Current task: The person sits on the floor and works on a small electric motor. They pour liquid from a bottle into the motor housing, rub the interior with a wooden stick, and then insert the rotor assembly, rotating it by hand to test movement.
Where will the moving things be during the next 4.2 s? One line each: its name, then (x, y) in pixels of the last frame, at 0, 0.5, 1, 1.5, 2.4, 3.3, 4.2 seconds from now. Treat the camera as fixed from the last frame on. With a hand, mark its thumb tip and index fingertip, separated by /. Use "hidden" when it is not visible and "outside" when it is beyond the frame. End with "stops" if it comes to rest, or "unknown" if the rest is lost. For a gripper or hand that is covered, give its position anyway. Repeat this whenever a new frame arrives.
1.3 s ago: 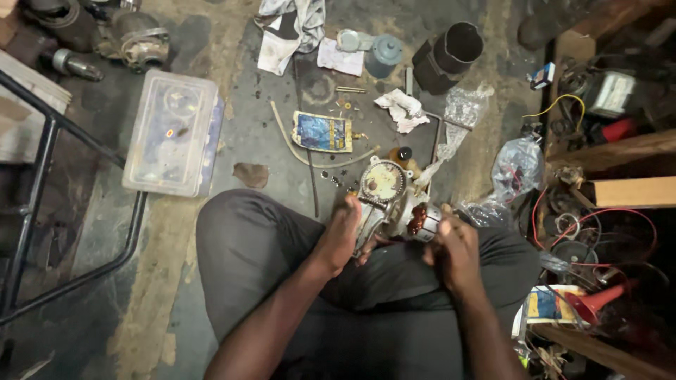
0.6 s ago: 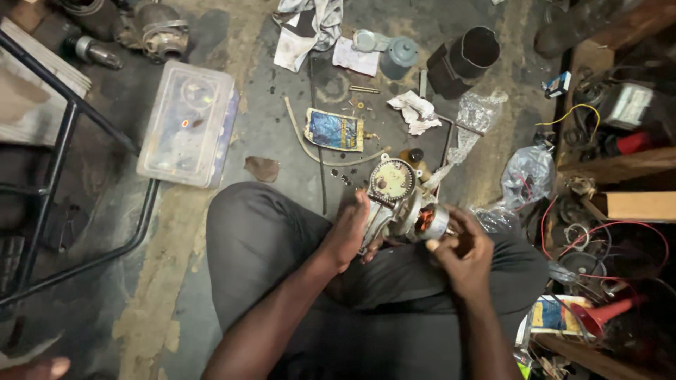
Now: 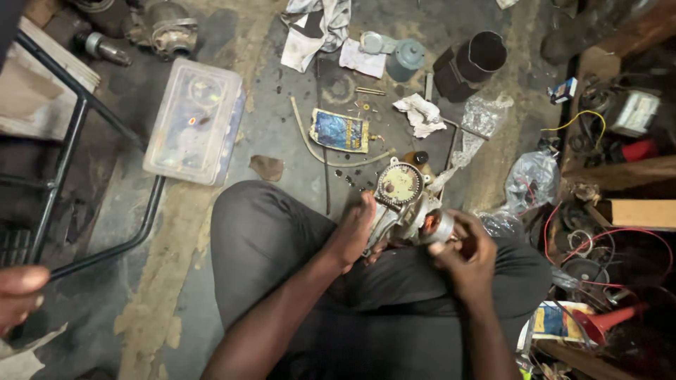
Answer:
metal motor housing with gear: (397, 199) (396, 202) (393, 199) (395, 201) (392, 198) (389, 202) (374, 192)
rotor with copper windings: (437, 226) (437, 227) (433, 225) (437, 228) (436, 222) (430, 219) (405, 201)
left hand: (364, 195)/(384, 229) (368, 196)/(382, 236) (366, 194)/(381, 233) (362, 195)/(383, 219) (359, 195)/(387, 227) (361, 195)/(387, 221) (360, 175)/(362, 199)
right hand: (446, 236)/(447, 213) (445, 240)/(445, 214) (442, 238)/(441, 218) (450, 231)/(443, 213) (427, 251)/(457, 210) (446, 227)/(438, 205) (399, 220)/(403, 191)

